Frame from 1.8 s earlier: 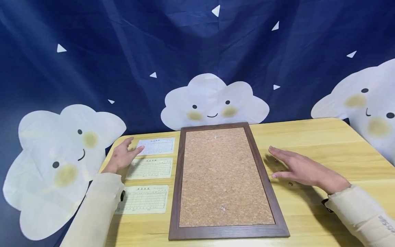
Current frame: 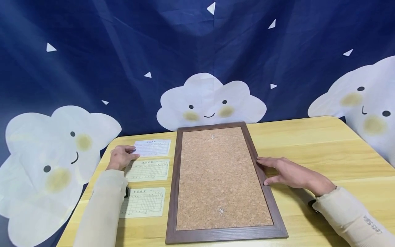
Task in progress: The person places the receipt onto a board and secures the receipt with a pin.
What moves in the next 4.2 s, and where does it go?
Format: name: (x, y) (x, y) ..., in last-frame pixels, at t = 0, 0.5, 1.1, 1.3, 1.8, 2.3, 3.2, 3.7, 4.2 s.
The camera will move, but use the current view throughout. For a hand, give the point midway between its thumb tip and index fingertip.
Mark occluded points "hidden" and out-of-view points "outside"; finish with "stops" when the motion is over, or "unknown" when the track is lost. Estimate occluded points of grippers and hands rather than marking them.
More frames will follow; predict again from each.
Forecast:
white paper receipt: (152, 148) (150, 147) (152, 148) (151, 147) (146, 147) (147, 143) (150, 140) (154, 139) (156, 137)
left hand: (134, 152) (133, 153) (132, 152) (131, 151) (126, 149) (127, 146) (130, 139) (134, 136) (139, 135)

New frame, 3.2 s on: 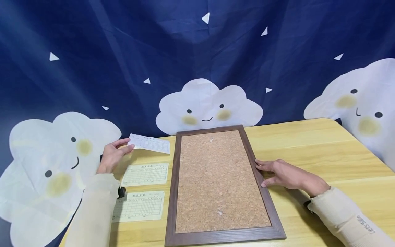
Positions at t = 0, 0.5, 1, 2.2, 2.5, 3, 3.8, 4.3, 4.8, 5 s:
white paper receipt: (149, 143) (153, 143) (155, 141) (161, 137) (167, 135) (173, 134) (180, 134) (186, 132) (193, 131) (196, 131)
left hand: (129, 143) (134, 141) (138, 139) (148, 132) (150, 131) (158, 130) (165, 130) (170, 128) (178, 127) (181, 127)
right hand: (258, 177) (258, 177) (258, 175) (258, 174) (258, 175) (251, 164) (228, 150) (221, 145) (216, 142) (214, 143)

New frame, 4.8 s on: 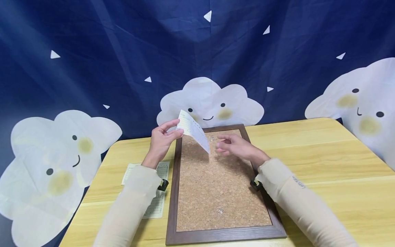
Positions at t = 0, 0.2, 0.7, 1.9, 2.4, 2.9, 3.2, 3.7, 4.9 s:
white paper receipt: (194, 130) (197, 130) (201, 131) (208, 134) (210, 136) (209, 138) (209, 140) (210, 142) (210, 146)
left hand: (179, 126) (182, 126) (182, 128) (188, 136) (190, 138) (190, 141) (190, 143) (191, 146) (192, 149)
right hand: (217, 141) (215, 142) (217, 142) (228, 135) (229, 137) (228, 140) (228, 141) (229, 142) (229, 146)

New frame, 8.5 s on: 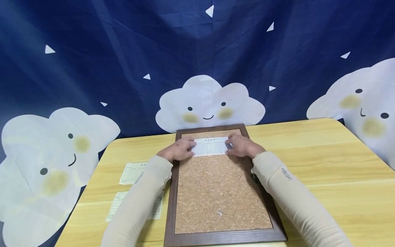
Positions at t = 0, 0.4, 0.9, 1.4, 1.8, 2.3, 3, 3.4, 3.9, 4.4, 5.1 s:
right hand: (226, 146) (226, 147) (226, 147) (226, 149) (224, 147) (225, 148) (227, 148) (230, 148) (235, 150) (254, 146) (265, 151)

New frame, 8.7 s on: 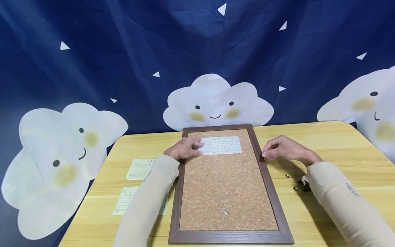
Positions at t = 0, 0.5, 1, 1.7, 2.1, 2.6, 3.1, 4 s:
metal thumbtack: (262, 154) (255, 152) (250, 147) (245, 143) (243, 140) (239, 137) (235, 136) (229, 133)
right hand: (264, 156) (257, 153) (252, 150) (245, 145) (244, 142) (240, 138) (235, 137) (228, 134)

